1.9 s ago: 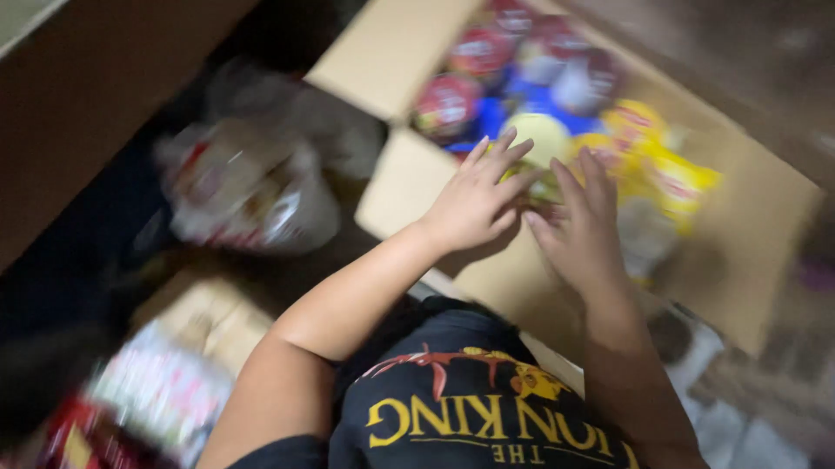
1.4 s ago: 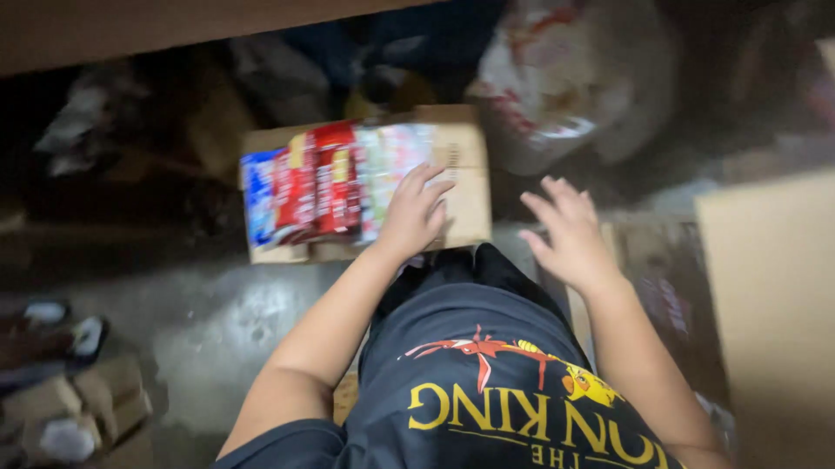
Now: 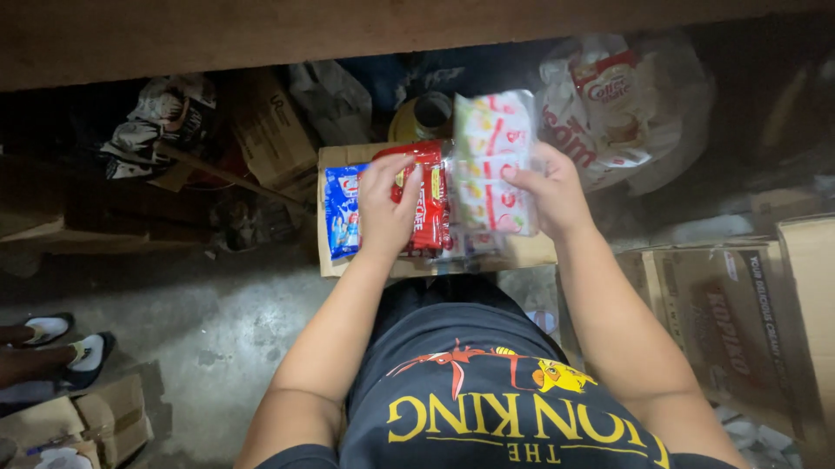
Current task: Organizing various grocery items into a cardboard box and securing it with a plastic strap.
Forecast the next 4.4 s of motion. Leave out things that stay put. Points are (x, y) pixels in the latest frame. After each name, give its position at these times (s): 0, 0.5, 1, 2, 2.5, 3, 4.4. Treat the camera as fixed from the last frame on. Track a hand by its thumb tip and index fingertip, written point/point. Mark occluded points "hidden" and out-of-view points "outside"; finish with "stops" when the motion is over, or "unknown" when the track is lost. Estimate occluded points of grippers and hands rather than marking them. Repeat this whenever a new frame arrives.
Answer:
pink, white and green plastic pack: (496, 163) (408, 157) (403, 159) (459, 166) (558, 175) (524, 167) (811, 168)
strip of white and blue packets: (467, 234) (484, 200) (502, 182) (542, 149) (600, 170) hidden (724, 235)
strip of white and blue packets: hidden hidden hidden (541, 251) (541, 251) (591, 211) outside
red Nescafe sachet bundle: (424, 202) (451, 212) stops
left hand: (415, 175)/(408, 158) (378, 159)/(402, 144) (375, 155)/(404, 139) (435, 151)/(461, 146) (526, 155)/(549, 157) (505, 154)/(515, 150) (628, 210)/(644, 200)
right hand: (507, 175)/(504, 154) (498, 197)/(514, 187) (479, 212)/(508, 178) (544, 186)/(554, 191) (581, 203)/(586, 191) (556, 211)/(571, 201) (764, 279)/(798, 256)

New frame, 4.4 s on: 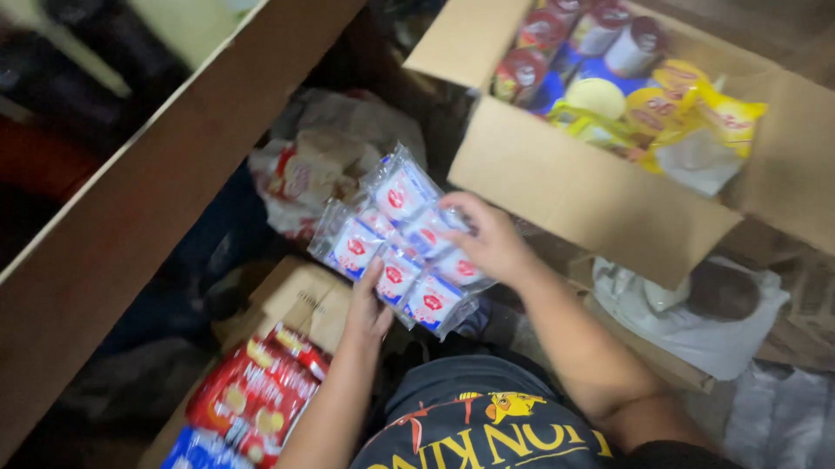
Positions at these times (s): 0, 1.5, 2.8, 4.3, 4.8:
pink, white and green plastic pack: (398, 176) (667, 96) (701, 145) (729, 116) (729, 116)
strip of white and blue packets: (428, 228) (645, 167) (632, 124) stops
strip of white and blue packets: (391, 274) (694, 103) (638, 140) (628, 155) (626, 153)
left hand: (381, 264)/(390, 246) (592, 134)/(598, 119) (570, 134)/(587, 134) (590, 196)/(594, 157) (567, 220)/(566, 170)
right hand: (449, 236)/(442, 213) (665, 134)/(634, 130) (667, 158)/(704, 130) (620, 199)/(637, 158) (616, 249)/(632, 187)

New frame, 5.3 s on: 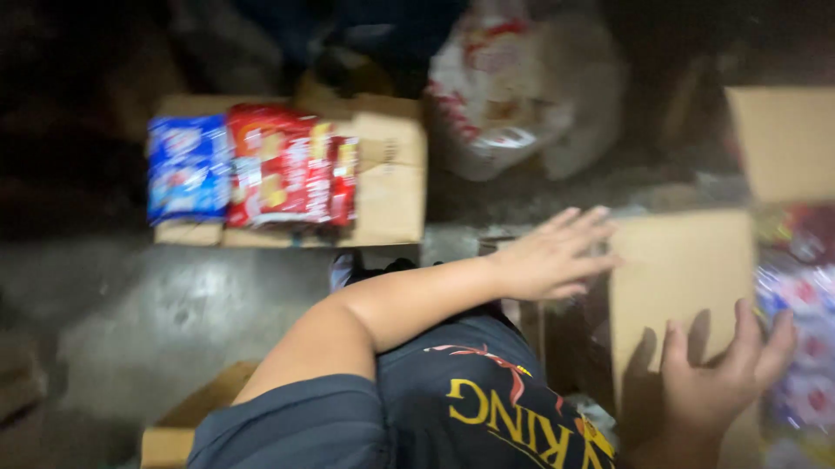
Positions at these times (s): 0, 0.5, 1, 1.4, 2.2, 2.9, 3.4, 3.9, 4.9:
red Nescafe sachet bundle: (307, 176) (307, 176) (329, 193) (316, 187) (315, 180) (331, 188) (389, 173) outside outside
red Great Taste coffee pack: (254, 156) (254, 156) (286, 186) (263, 177) (280, 188) (301, 191) hidden hidden outside
blue Bear Brand milk pouch: (189, 169) (189, 169) (241, 198) (207, 198) (259, 190) (286, 200) hidden hidden outside
left hand: (580, 292)/(631, 256) (256, 232)/(228, 206) (243, 204)/(211, 193) (207, 213)/(210, 197) (240, 185)/(263, 186) (272, 204)/(289, 197) unknown
right hand: (672, 327)/(740, 309) (380, 209)/(401, 164) (358, 206)/(391, 175) (345, 203)/(361, 186) (344, 195)/(367, 182) (351, 193)/(360, 165) (428, 196)/(431, 164) outside outside

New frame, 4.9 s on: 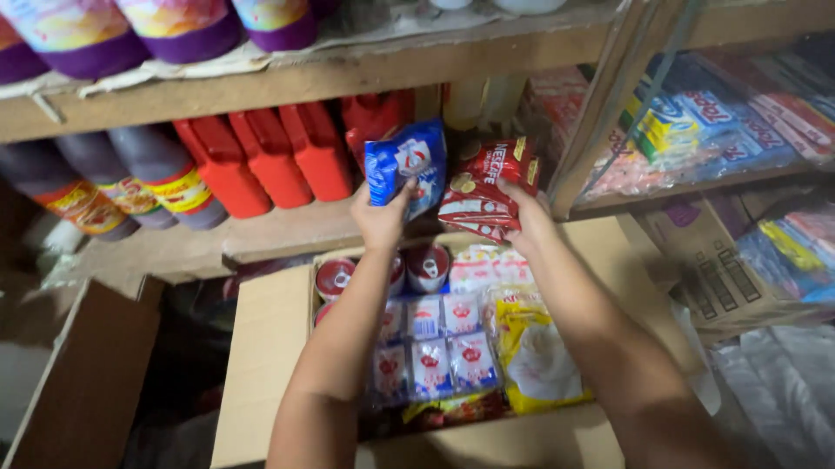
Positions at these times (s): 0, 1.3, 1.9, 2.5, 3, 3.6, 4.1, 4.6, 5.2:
cardboard box with handwritten flaps: (450, 345) (450, 345) (453, 402) (446, 398) (442, 397) (441, 399) (439, 379) (445, 369) (461, 363)
red Nescafe sachet bundle: (489, 189) (472, 218) stops
red Great Taste coffee pack: (376, 120) (352, 166) stops
blue Bear Brand milk pouch: (407, 167) (389, 210) stops
left hand: (412, 182)/(402, 181) (279, 389)/(239, 361) (333, 467)/(305, 422) outside/(390, 425) outside/(384, 417) outside/(375, 450) (271, 410)/(328, 373) (360, 397)/(341, 348) (381, 336)/(343, 303)
right hand: (501, 182)/(502, 177) (697, 354)/(707, 341) (667, 402)/(641, 372) (527, 440)/(529, 412) (609, 413)/(591, 367) (617, 459)/(606, 422) (596, 381)/(613, 363) (556, 361)/(585, 307) (515, 267)/(549, 250)

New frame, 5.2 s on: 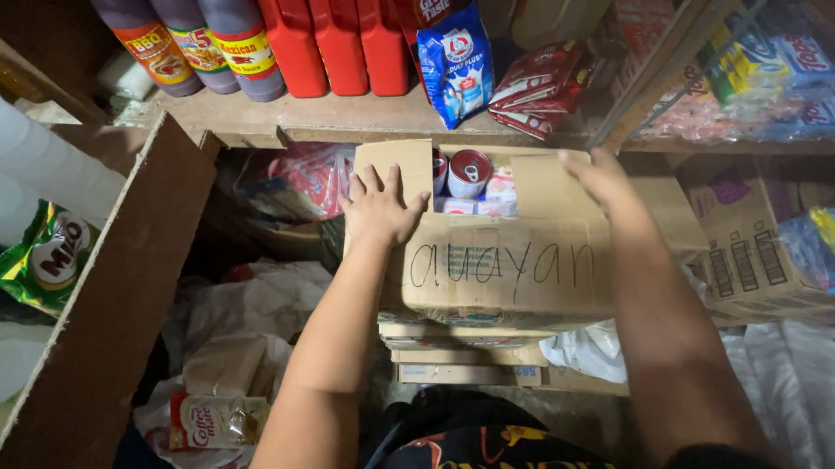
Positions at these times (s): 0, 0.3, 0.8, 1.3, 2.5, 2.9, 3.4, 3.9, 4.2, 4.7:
cardboard box with handwritten flaps: (493, 232) (481, 231) (472, 230) (468, 238) (462, 232) (464, 222) (473, 220) (471, 224) (464, 218) (461, 216)
left hand: (426, 195)/(392, 164) (411, 183)/(367, 161) (395, 198)/(354, 173) (386, 216)/(352, 186) (380, 225)/(347, 196) (377, 205)/(345, 179) (385, 189)/(331, 150) (392, 193)/(374, 153) (412, 190)/(395, 172) (481, 206)/(458, 170)
right hand: (559, 156)/(594, 148) (553, 154)/(578, 147) (552, 154)/(578, 143) (573, 143)/(575, 149) (577, 150)/(580, 146) (576, 153)/(583, 134) (584, 138)/(578, 139) (569, 196)/(571, 164) (543, 191)/(544, 155) (479, 224)/(487, 179)

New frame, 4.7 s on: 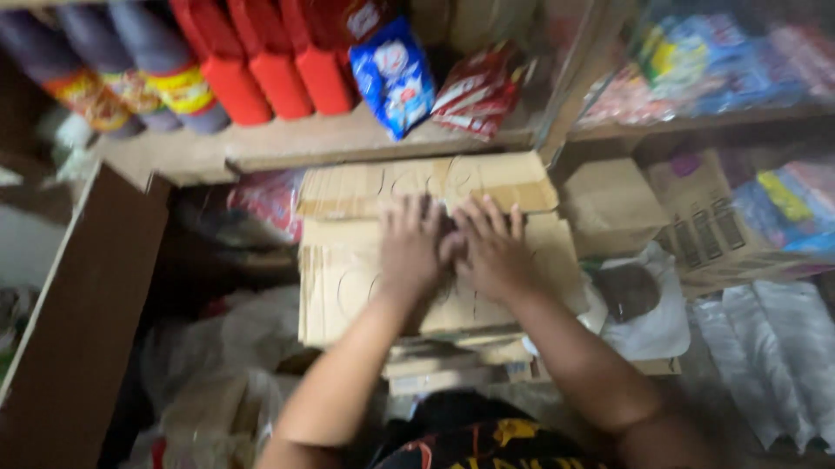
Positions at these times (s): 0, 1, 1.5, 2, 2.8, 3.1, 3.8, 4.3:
cardboard box with handwritten flaps: (437, 248) (434, 256) (436, 252) (428, 265) (435, 255) (435, 253) (440, 252) (445, 249)
blue-gray plastic strap: (571, 78) (500, 149) (462, 187) (214, 186) (464, 200) (477, 201) (475, 221) (483, 229)
left hand: (455, 238)/(426, 203) (463, 239)/(444, 214) (470, 249)/(457, 233) (468, 250)/(461, 231) (469, 255)/(460, 223) (469, 259)/(464, 223) (467, 234)/(456, 204) (475, 225)/(462, 191)

